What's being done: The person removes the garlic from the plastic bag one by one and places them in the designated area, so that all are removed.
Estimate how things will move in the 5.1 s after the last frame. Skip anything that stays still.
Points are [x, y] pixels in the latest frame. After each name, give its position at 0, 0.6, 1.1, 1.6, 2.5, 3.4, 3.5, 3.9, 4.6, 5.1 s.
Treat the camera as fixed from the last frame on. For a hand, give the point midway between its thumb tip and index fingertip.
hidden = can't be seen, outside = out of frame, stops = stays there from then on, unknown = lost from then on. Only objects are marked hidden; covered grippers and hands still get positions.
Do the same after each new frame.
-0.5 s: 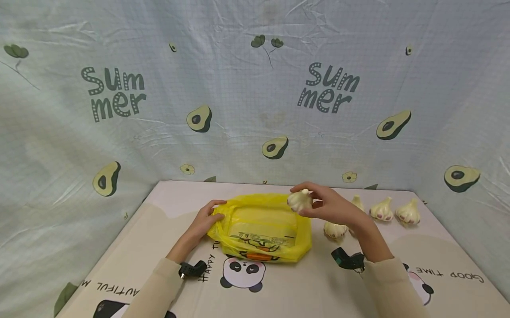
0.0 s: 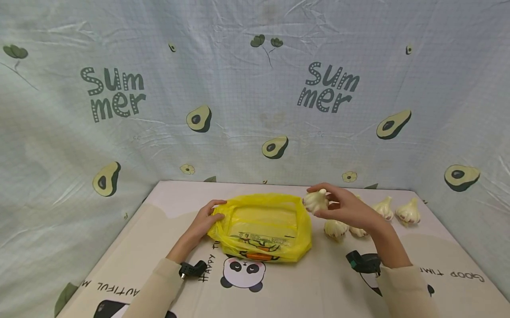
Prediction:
white garlic bulb: [316, 201] [338, 203] [357, 204] [374, 202] [389, 210] [393, 226] [392, 227] [392, 228] [387, 231] [387, 231]
right hand: [307, 203] [331, 202] [349, 202] [365, 201] [383, 209] [386, 226] [385, 227] [389, 223] [385, 226] [385, 226]

